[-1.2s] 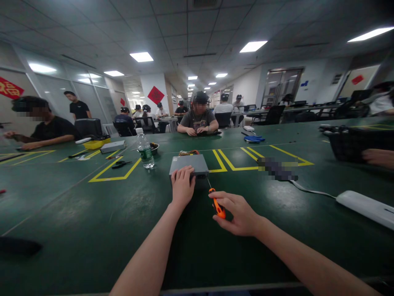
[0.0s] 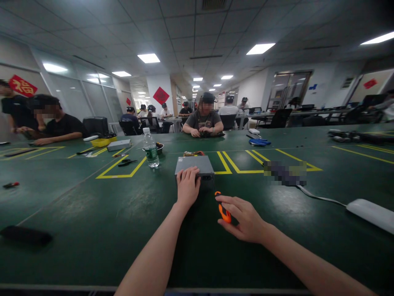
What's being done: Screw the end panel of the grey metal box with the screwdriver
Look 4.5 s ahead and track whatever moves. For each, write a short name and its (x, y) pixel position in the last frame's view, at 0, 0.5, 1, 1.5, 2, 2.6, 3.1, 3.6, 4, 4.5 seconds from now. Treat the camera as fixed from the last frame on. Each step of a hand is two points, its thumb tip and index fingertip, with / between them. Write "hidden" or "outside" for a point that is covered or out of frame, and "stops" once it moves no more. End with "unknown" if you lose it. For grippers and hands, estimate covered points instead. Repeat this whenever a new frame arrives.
orange and black screwdriver: (220, 202) (225, 200) (224, 199) (222, 199) (224, 197) (223, 199) (223, 201) (219, 197) (214, 197) (214, 196)
right hand: (221, 222)/(219, 209) (226, 211)/(220, 204) (228, 215)/(222, 207) (225, 217)/(218, 205) (226, 213)/(220, 202) (225, 209)/(221, 204) (223, 207)/(224, 207) (220, 205)/(218, 203) (214, 203)/(213, 201) (214, 203)/(213, 201)

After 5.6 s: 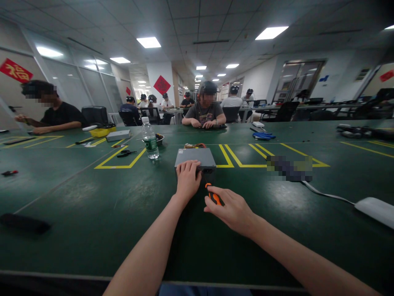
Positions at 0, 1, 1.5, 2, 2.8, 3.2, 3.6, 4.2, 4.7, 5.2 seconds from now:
right hand: (210, 208)/(206, 201) (208, 215)/(206, 204) (208, 217)/(208, 207) (210, 214)/(206, 206) (207, 219)/(208, 207) (206, 219)/(206, 208) (207, 219)/(203, 209) (208, 216)/(206, 209) (208, 216)/(203, 207) (206, 209)/(211, 207)

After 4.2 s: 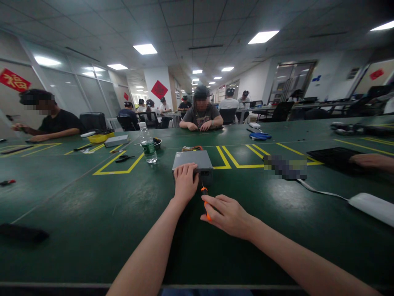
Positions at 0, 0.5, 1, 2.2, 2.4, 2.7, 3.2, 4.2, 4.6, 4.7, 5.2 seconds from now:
orange and black screwdriver: (206, 198) (204, 199) (207, 198) (223, 196) (222, 195) (218, 197) (224, 193) (219, 197) stops
right hand: (205, 218)/(203, 211) (205, 218)/(200, 209) (203, 211)/(208, 209) (221, 204)/(220, 204) (221, 202)/(219, 203) (216, 210)/(214, 200) (219, 202)/(223, 197) (218, 217)/(218, 207) (222, 218)/(216, 206) stops

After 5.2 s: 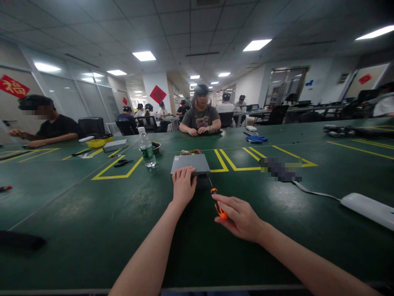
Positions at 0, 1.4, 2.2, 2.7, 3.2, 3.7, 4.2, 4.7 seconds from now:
right hand: (219, 220)/(215, 207) (218, 222)/(217, 207) (220, 221)/(211, 211) (219, 217)/(212, 205) (218, 207)/(219, 206) (221, 210)/(216, 207) (217, 204)/(219, 199) (218, 198)/(220, 201)

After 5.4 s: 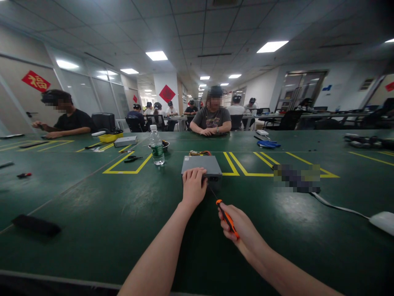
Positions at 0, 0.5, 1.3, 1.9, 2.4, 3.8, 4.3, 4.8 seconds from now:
orange and black screwdriver: (223, 211) (224, 207) (217, 200) (214, 205) stops
left hand: (205, 179)/(208, 172) (205, 179)/(208, 172) (209, 183)/(212, 183) (205, 181)/(208, 170) stops
right hand: (220, 205)/(222, 214) (221, 200)/(223, 207) (227, 234)/(210, 220) (210, 230)/(212, 223) (213, 230)/(215, 218) (213, 232)/(207, 217) stops

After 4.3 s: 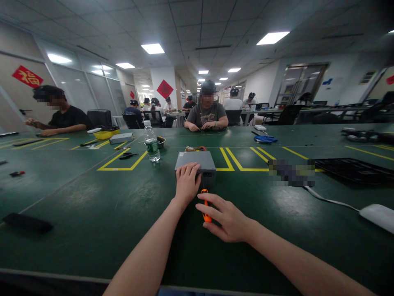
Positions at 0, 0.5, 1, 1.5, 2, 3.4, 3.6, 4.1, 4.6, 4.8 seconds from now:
orange and black screwdriver: (206, 200) (205, 201) (205, 201) (205, 202) (205, 202) (206, 202) (210, 200) stops
right hand: (205, 225)/(199, 209) (205, 227)/(199, 210) (205, 228)/(201, 208) (203, 229)/(199, 209) (204, 229)/(199, 209) (203, 223)/(202, 205) (206, 215)/(213, 210) (210, 209)/(217, 205) (210, 212)/(211, 209) (210, 217)/(208, 207)

